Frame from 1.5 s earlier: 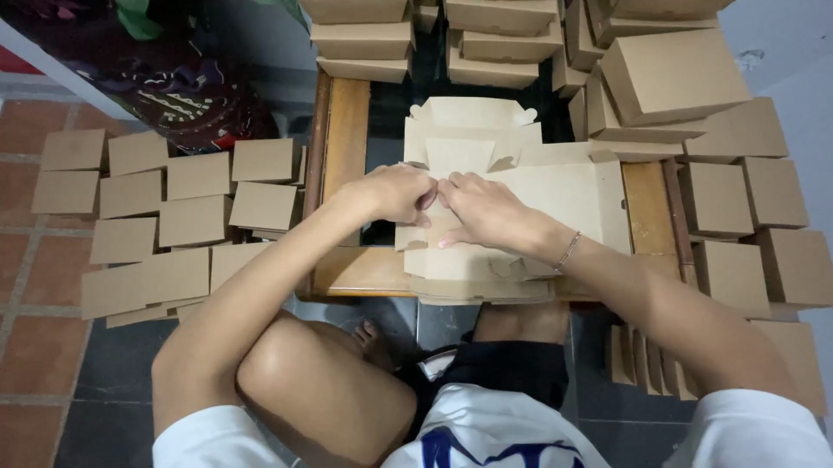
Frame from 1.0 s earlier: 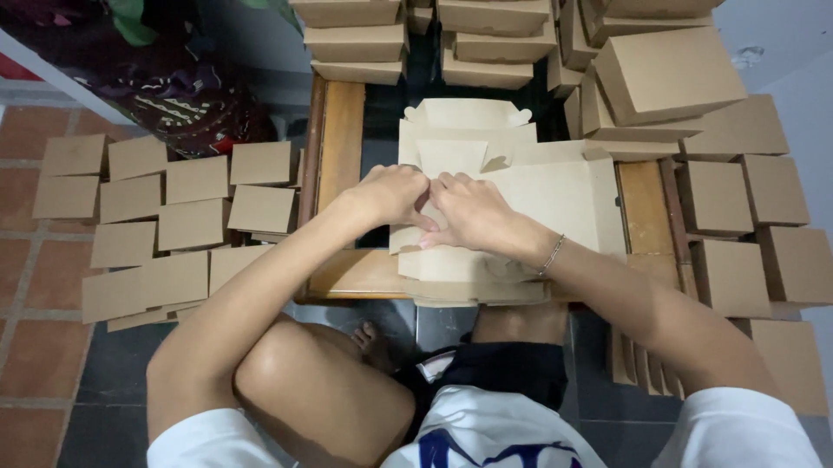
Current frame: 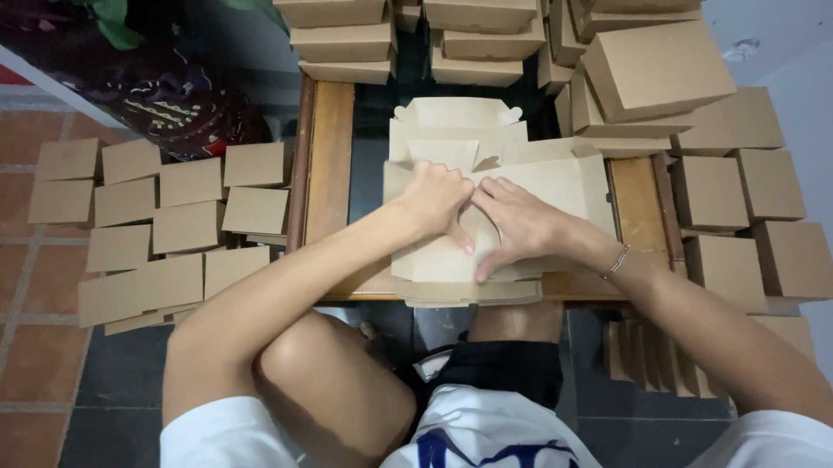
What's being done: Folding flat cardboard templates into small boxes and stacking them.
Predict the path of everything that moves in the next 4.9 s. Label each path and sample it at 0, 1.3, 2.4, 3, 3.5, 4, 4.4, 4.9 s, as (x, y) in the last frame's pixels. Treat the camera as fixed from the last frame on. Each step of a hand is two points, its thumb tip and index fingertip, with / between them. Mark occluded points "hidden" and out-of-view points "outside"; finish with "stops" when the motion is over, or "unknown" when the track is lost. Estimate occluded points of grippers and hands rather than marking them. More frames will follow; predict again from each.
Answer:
brown cardboard box template: (500, 204) (501, 205) (486, 203) (462, 191) stops
left hand: (464, 243)/(455, 204) (429, 249)/(400, 190) (459, 237)/(453, 230) (451, 228)/(426, 223) (452, 238)/(439, 221) (450, 232)/(438, 217) (445, 233)/(435, 217) (441, 234)/(426, 221)
right hand: (472, 287)/(466, 207) (471, 280)/(464, 209) (484, 287)/(476, 218) (459, 265)/(452, 204) (463, 220)/(461, 197) (462, 235)/(454, 189) (470, 239)/(460, 191) (468, 241)/(462, 192)

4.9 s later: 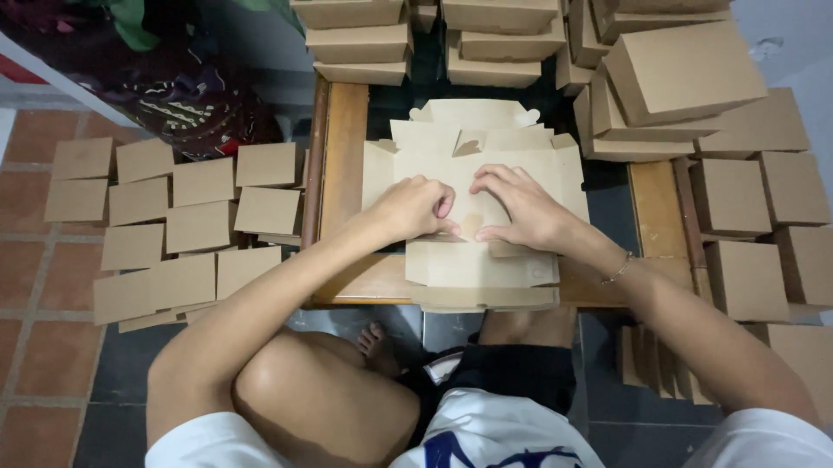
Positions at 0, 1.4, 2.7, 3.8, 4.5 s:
brown cardboard box template: (474, 192) (473, 193) (467, 195) (437, 192) (431, 193)
left hand: (450, 234)/(436, 221) (465, 233)/(436, 217) (452, 237)/(432, 193) (451, 230)/(444, 223) (466, 245)/(454, 238)
right hand: (478, 242)/(472, 193) (474, 242)/(470, 186) (491, 219)/(482, 199) (488, 273)/(474, 207) (483, 242)/(470, 204)

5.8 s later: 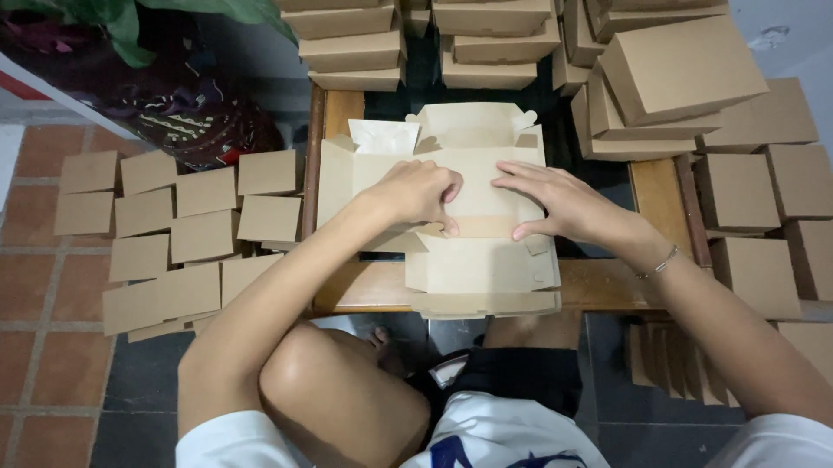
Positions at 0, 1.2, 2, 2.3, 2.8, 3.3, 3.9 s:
brown cardboard box template: (431, 192) (427, 191) (425, 194) (426, 197) (424, 197) (426, 195) (406, 194)
left hand: (452, 232)/(440, 206) (452, 204)/(438, 208) (475, 236)/(447, 201) (501, 241)/(477, 200) (498, 242)/(474, 196) (451, 239)/(427, 192) (468, 226)/(458, 222)
right hand: (509, 242)/(496, 181) (447, 238)/(435, 165) (500, 243)/(496, 170) (502, 202)/(499, 163) (502, 197)/(498, 167) (506, 193)/(499, 166) (499, 226)/(503, 208)

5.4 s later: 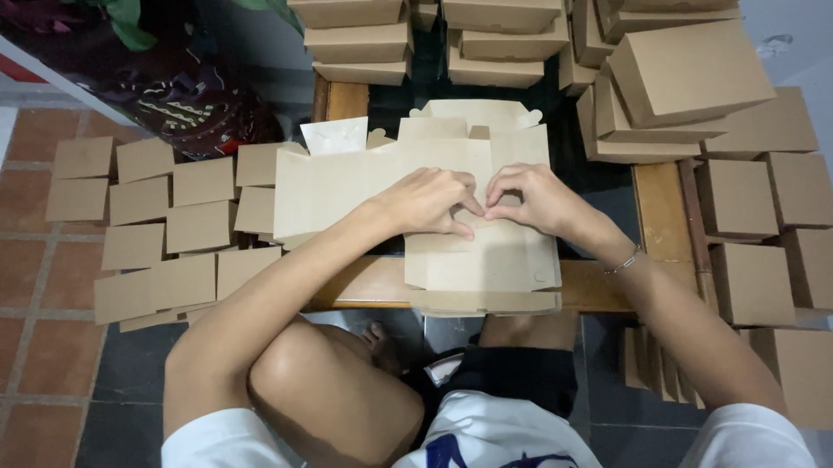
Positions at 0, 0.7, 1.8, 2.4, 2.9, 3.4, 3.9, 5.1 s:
left hand: (468, 239)/(475, 218) (460, 273)/(477, 219) (474, 221)/(465, 221) (492, 233)/(473, 197) (491, 227)/(470, 188) (469, 227)/(466, 185) (479, 205)/(464, 183) (495, 194)/(466, 165)
right hand: (486, 220)/(491, 208) (485, 229)/(496, 200) (491, 240)/(510, 198) (494, 241)/(510, 204) (492, 241)/(507, 203) (492, 237)/(508, 199) (488, 235)/(514, 202) (488, 235)/(510, 208)

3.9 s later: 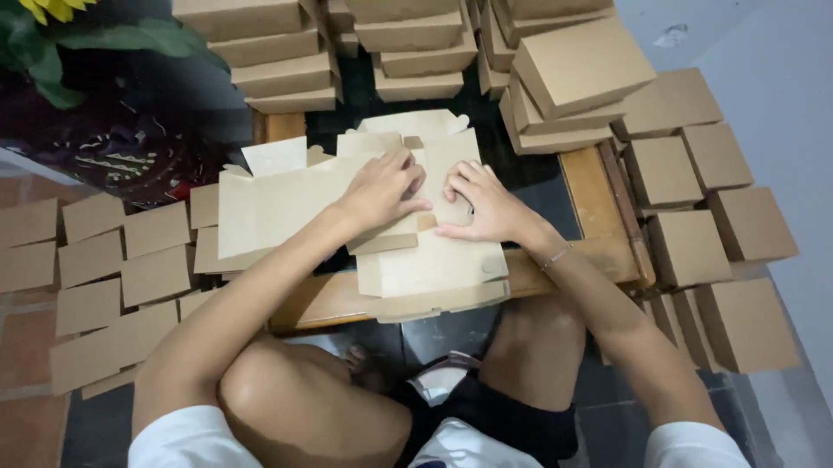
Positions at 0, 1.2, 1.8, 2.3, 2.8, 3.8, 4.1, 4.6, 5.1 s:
brown cardboard box template: (328, 202) (324, 213) (316, 182) (308, 165) (331, 157) (382, 64) (384, 63) (375, 73) (352, 95)
left hand: (426, 211)/(409, 191) (443, 198)/(411, 175) (419, 228)/(390, 193) (402, 225)/(410, 163) (409, 212)/(423, 168) outside (371, 14)/(382, 30) (408, 89)/(364, 45) (371, 84)/(354, 81)
right hand: (436, 237)/(455, 202) (436, 237)/(451, 208) (428, 345)/(443, 340) unknown

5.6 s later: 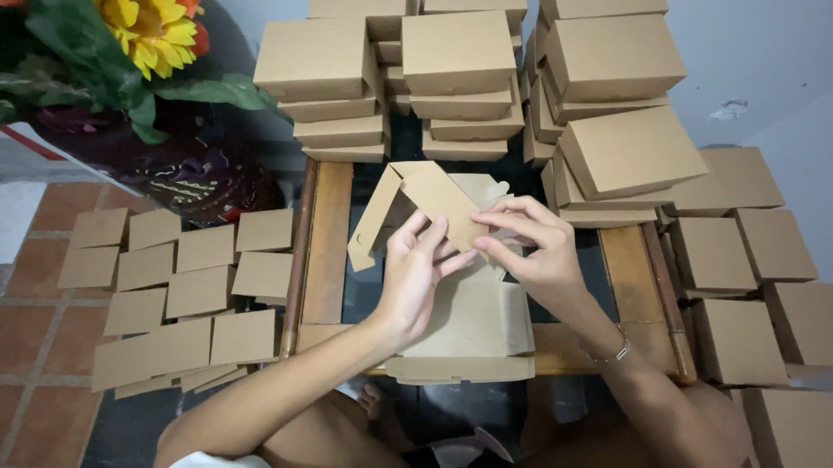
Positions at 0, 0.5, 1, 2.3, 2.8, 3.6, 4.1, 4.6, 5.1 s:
left hand: (443, 219)/(449, 200) (453, 222)/(458, 232) (464, 229)/(464, 229) (468, 239)/(466, 240) (458, 226)/(462, 220) (455, 227)/(458, 222) (458, 231)/(466, 224) (460, 233)/(465, 223) (459, 230)/(462, 219)
right hand: (473, 237)/(476, 215) (467, 247)/(476, 227) (479, 244)/(485, 224) (485, 235)/(508, 238) (487, 231)/(499, 205) (482, 243)/(488, 212) (462, 256)/(488, 209) (467, 256)/(477, 219) (465, 253)/(475, 214)

